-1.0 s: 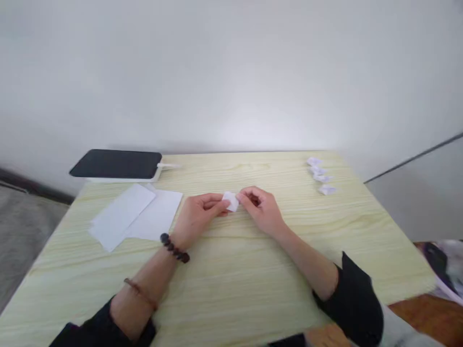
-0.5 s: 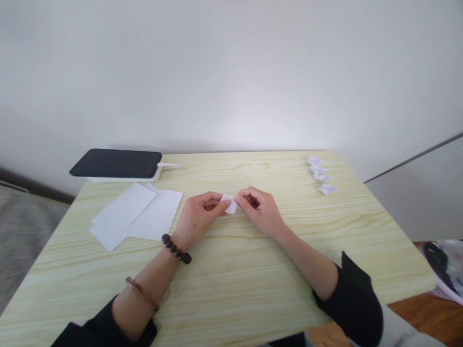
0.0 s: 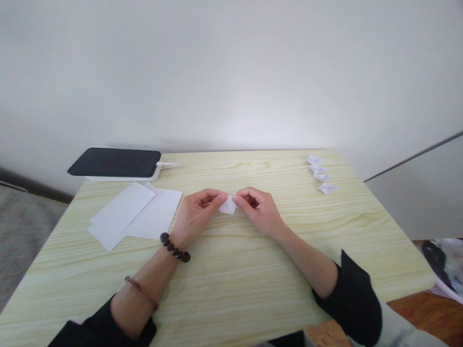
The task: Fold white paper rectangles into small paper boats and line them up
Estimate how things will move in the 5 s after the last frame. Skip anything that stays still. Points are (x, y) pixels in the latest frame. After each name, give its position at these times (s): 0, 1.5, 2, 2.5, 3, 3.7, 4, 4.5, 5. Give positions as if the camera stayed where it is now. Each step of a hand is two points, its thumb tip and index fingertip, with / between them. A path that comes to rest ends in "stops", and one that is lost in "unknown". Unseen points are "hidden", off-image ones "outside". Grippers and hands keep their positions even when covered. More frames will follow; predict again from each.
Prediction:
left hand: (228, 195)/(228, 198) (234, 204)/(230, 204) (235, 207)/(227, 216) (234, 210)/(223, 225) (233, 205)/(229, 218) (227, 198)/(224, 190) (227, 208)/(230, 205) (226, 205)/(228, 205) (225, 202)/(226, 204)
right hand: (234, 199)/(236, 204) (236, 199)/(236, 203) (236, 197)/(237, 199) (236, 199)/(236, 201) (236, 197)/(233, 198) (237, 197)/(237, 193) (236, 202)/(239, 202) stops

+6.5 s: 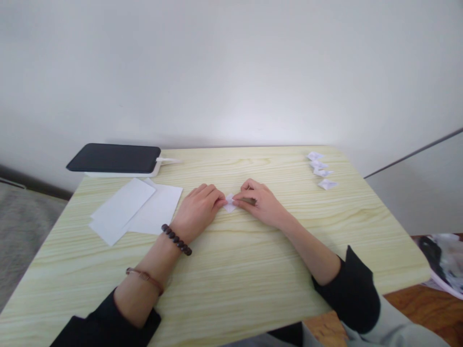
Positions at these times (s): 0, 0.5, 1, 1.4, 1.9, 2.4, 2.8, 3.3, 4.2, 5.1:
small folded white paper: (229, 203) (229, 203) (230, 203) (230, 203) (229, 203) (229, 203) (228, 203) (227, 201) (227, 200) (228, 193)
left hand: (226, 200)/(223, 203) (226, 201)/(222, 203) (224, 198)/(222, 203) (227, 196)/(227, 195) (226, 196)/(228, 193) (227, 199)/(227, 195) (229, 198)/(225, 199) (230, 197)/(227, 196) (231, 199)/(229, 201) (228, 195)/(228, 197)

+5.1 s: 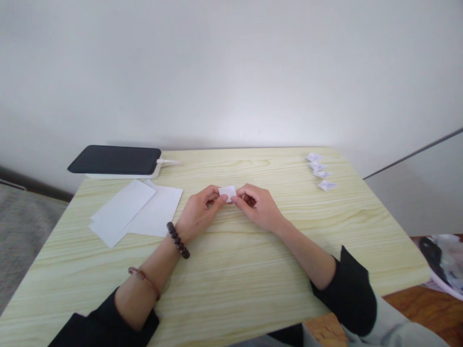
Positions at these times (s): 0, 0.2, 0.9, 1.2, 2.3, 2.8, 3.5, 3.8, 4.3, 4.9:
left hand: (228, 196)/(228, 198) (230, 198)/(230, 203) (230, 199)/(228, 201) (229, 198)/(227, 195) (222, 194)/(221, 193) (219, 196)/(223, 197) (223, 200)/(224, 200) (223, 197)/(222, 200) stops
right hand: (234, 199)/(237, 205) (232, 204)/(240, 208) (235, 199)/(241, 208) (235, 196)/(238, 205) (235, 191)/(232, 197) (235, 197)/(227, 197) (233, 199)/(232, 201) (234, 198)/(234, 199) stops

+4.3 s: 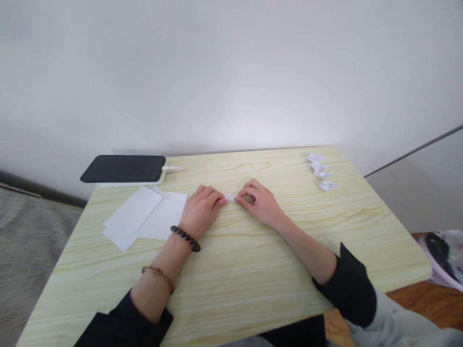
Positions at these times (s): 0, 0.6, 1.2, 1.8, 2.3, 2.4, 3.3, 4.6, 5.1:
left hand: (226, 199)/(224, 203) (226, 199)/(222, 204) (228, 198)/(226, 198) (225, 200)/(226, 194) (228, 199)/(228, 200) (228, 198)/(228, 195) (233, 202)/(232, 213) (230, 199)/(230, 200) (234, 201)/(228, 196)
right hand: (236, 199)/(237, 200) (235, 195)/(237, 199) (232, 195)/(238, 199) (235, 197)/(236, 193) (232, 202)/(236, 203) (232, 202)/(236, 204) (238, 199)/(240, 209) (238, 200)/(237, 201) (238, 197)/(241, 203)

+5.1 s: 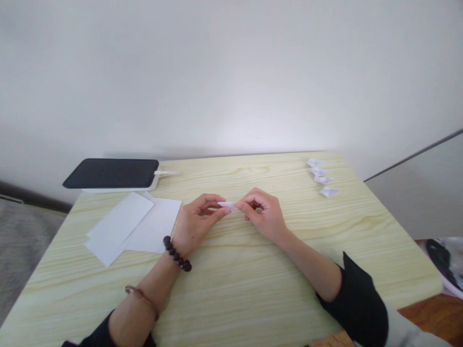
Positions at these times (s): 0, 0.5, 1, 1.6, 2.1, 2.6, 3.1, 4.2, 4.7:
left hand: (232, 209)/(226, 203) (229, 209)/(226, 211) (226, 201)/(227, 201) (228, 205)/(232, 203) (229, 206)/(233, 205) (231, 208)/(232, 201) (230, 210)/(233, 201) (229, 204)/(230, 201) (231, 206)/(230, 206)
right hand: (236, 204)/(239, 210) (236, 210)/(233, 212) (238, 206)/(235, 210) (232, 213)/(231, 211) (232, 212)/(233, 212) (238, 209)/(236, 213) stops

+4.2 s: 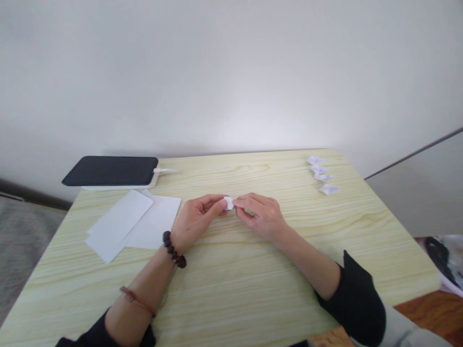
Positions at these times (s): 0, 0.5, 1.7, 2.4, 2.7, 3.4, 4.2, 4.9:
left hand: (229, 201)/(230, 198) (231, 203)/(229, 204) (233, 210)/(231, 210) (230, 209)/(227, 205) (230, 208)/(229, 204) (228, 204)/(228, 203) stops
right hand: (238, 207)/(231, 208) (239, 207)/(230, 208) (234, 207)/(234, 211) (235, 207)/(235, 212) (235, 208)/(232, 212) (226, 219)/(228, 214) (231, 214)/(238, 222) (230, 216)/(238, 223)

